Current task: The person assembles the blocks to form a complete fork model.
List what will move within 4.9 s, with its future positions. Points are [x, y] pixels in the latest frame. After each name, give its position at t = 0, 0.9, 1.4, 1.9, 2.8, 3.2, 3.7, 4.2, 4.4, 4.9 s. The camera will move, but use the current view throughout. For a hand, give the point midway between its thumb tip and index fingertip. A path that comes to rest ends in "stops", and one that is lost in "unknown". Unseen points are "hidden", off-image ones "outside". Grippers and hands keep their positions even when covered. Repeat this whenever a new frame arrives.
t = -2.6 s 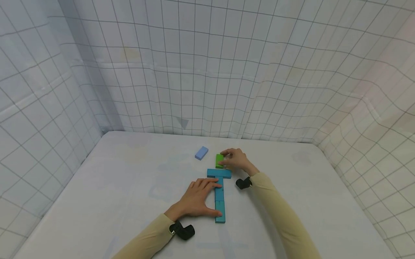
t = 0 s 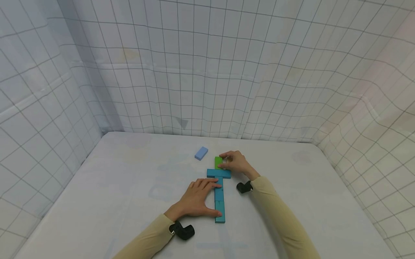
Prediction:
right hand: [212, 161] [212, 165] [213, 168] [213, 172] stops

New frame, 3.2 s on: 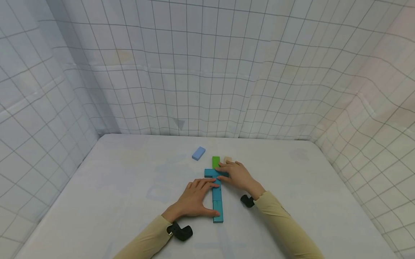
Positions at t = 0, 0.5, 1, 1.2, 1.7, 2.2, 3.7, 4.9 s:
light blue block: [198, 153] [198, 153] [198, 153] [198, 153] [198, 153] [198, 153] [202, 160] [205, 162]
left hand: [213, 198] [213, 198] [213, 198] [213, 195] [203, 174] [188, 149] [195, 156] [197, 158]

